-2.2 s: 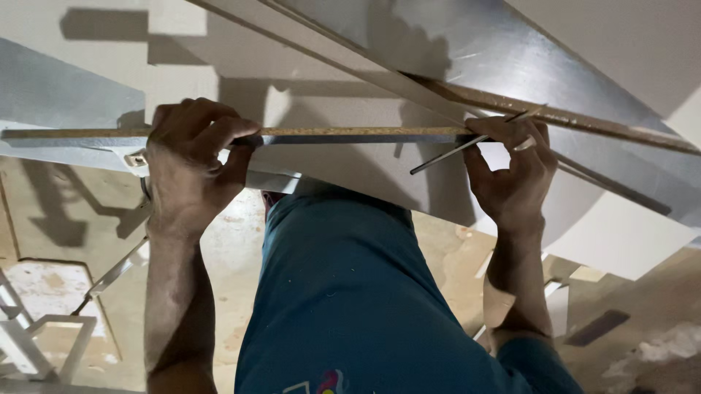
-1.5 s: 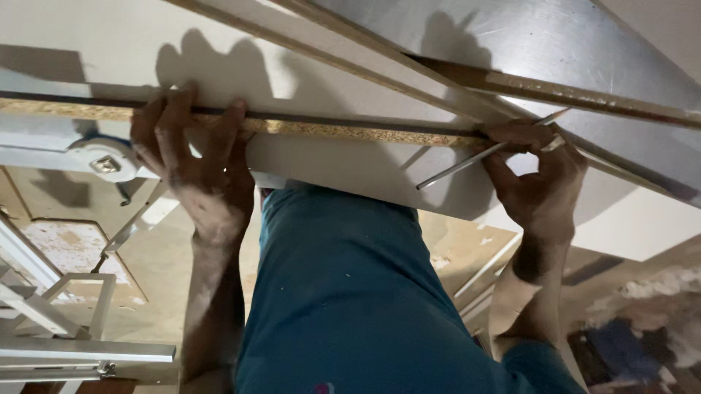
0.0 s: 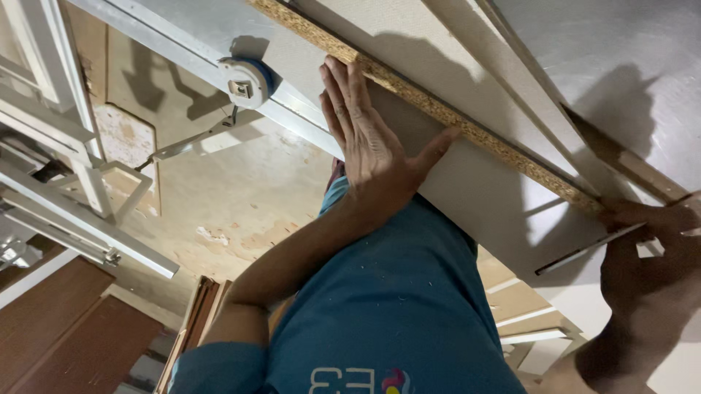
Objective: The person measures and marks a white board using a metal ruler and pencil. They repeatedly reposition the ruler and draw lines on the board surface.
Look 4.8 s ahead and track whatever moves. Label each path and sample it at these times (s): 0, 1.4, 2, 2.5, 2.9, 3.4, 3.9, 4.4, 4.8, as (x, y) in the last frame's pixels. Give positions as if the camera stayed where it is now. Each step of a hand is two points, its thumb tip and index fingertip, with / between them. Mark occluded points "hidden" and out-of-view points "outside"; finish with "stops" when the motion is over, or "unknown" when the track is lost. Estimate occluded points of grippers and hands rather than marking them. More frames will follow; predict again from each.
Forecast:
long chipboard strip: (400, 88) (379, 88) (394, 90) (394, 89) (398, 92) (404, 89) (391, 54) (393, 49) (381, 38)
striped pencil: (613, 238) (616, 244) outside outside outside outside (549, 91) (491, 46) (461, 26)
left hand: (456, 136)/(348, 79) (437, 157)/(349, 90) (440, 159)/(355, 96) (437, 163)/(364, 102) (431, 167)/(364, 109) (452, 159)/(367, 90) (506, 117)/(363, 39) (499, 110)/(376, 47) (497, 94)/(376, 43)
right hand: (628, 225)/(612, 224) (626, 235)/(629, 225) (637, 222)/(637, 225) (630, 208)/(628, 220) (632, 210)/(633, 227) (654, 217)/(654, 212) (517, 80)/(491, 72) (460, 45)/(446, 32) (421, 18)/outside

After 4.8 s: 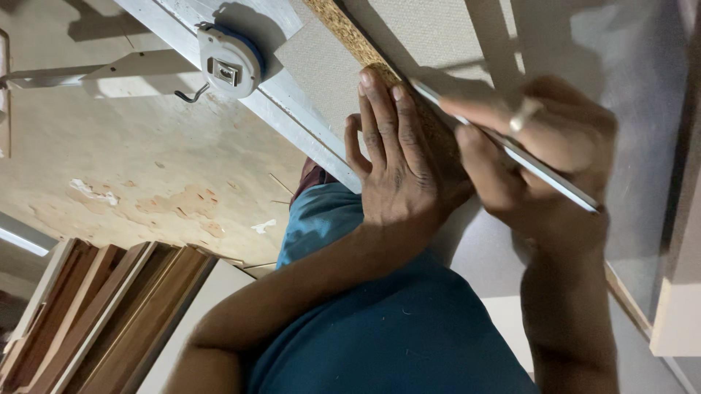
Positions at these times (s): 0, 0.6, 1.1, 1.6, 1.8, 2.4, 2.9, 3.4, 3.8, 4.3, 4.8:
long chipboard strip: (394, 88) (382, 75) (384, 76) (420, 124) (416, 118) (377, 79) (436, 149) (444, 163) (488, 236) (354, 237) outside
striped pencil: (504, 144) (438, 60) (452, 75) (578, 248) (566, 244) (427, 72) (602, 295) (569, 290) (621, 350) (548, 349) (489, 325)
left hand: (485, 166)/(392, 96) (493, 173)/(399, 92) (492, 181)/(397, 95) (484, 188)/(392, 102) (482, 187)/(392, 102) (490, 174)/(396, 90) (464, 200)/(383, 130) (431, 198)/(374, 143) (435, 185)/(372, 120) (291, 29)/(298, 15) outside
right hand: (464, 117)/(447, 87) (411, 67)/(398, 40) (401, 50)/(392, 28) (498, 238)/(524, 227) (512, 226)/(535, 207) (368, 37)/(358, 18) (560, 268)/(556, 245) (538, 273)/(536, 262) (606, 315)/(602, 300) (546, 341)/(549, 318) (479, 303)/(500, 311)

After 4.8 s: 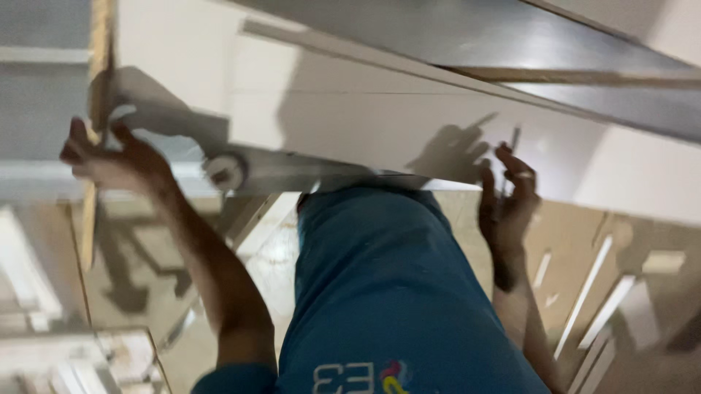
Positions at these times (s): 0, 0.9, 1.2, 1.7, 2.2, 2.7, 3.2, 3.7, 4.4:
long chipboard strip: (96, 120) hidden hidden hidden hidden (188, 126) stops
striped pencil: (508, 173) (572, 209) (599, 204) hidden hidden hidden hidden (657, 171) (636, 218)
white board with pencil line: (471, 131) (661, 159) outside outside outside hidden hidden hidden hidden
long white board: (181, 55) (181, 55) (181, 55) (498, 132) (430, 122) (516, 133) (452, 119) (445, 120) (439, 134)
left hand: (106, 122)/(64, 110) (437, 150)/(399, 125) (577, 177)/(551, 136) (554, 196)/(549, 171) (525, 200)/(508, 175) (510, 190)/(490, 168) (363, 78)/(349, 53) (348, 64)/(337, 41) (338, 104)/(316, 69)
right hand: (485, 167)/(501, 156) (558, 189)/(594, 197) (607, 193)/(608, 193) outside outside (642, 172)/(646, 170) (636, 147)/(631, 149) (672, 161)/(669, 160) (647, 200)/(649, 202)

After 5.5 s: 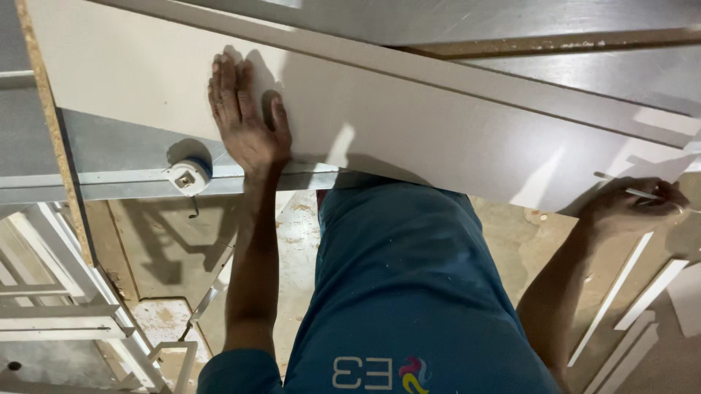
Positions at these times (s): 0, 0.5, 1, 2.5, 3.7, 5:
striped pencil: (654, 198) (654, 198) (654, 198) (636, 184) (386, 53) hidden
long white board: (356, 115) (351, 117) (352, 118) (362, 110) (355, 93) (540, 33)
left hand: (271, 96)/(243, 64) (185, 71)/(138, 38) (111, 46)/(20, 8) (129, 84)/(114, 76) (357, 129)/(375, 141) (215, 38)/(192, 21)
right hand: (664, 181)/(672, 179) (665, 179)/(673, 178) (664, 174)/(671, 182) (636, 171)/(637, 171) (366, 67)/(382, 35) unknown

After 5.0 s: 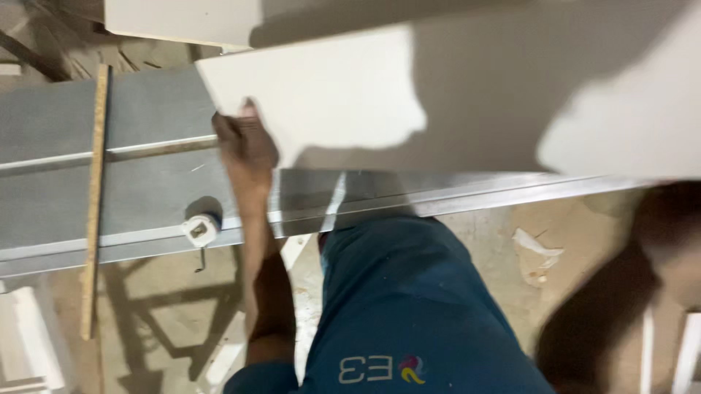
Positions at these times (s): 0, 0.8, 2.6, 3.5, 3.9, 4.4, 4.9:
striped pencil: hidden (502, 219) (612, 235) (668, 233) (461, 206) (442, 199) (440, 199)
long white board: (482, 98) (418, 150) (428, 154) stops
white and blue tape measure: (200, 229) (200, 229) (336, 184) (303, 184) (307, 177) stops
left hand: (248, 116)/(229, 109) (149, 124)/(168, 156) (344, 199)/(333, 182) (313, 190)/(314, 183) (322, 177)/(323, 174) (330, 175)/(329, 177) (331, 176)/(330, 179)

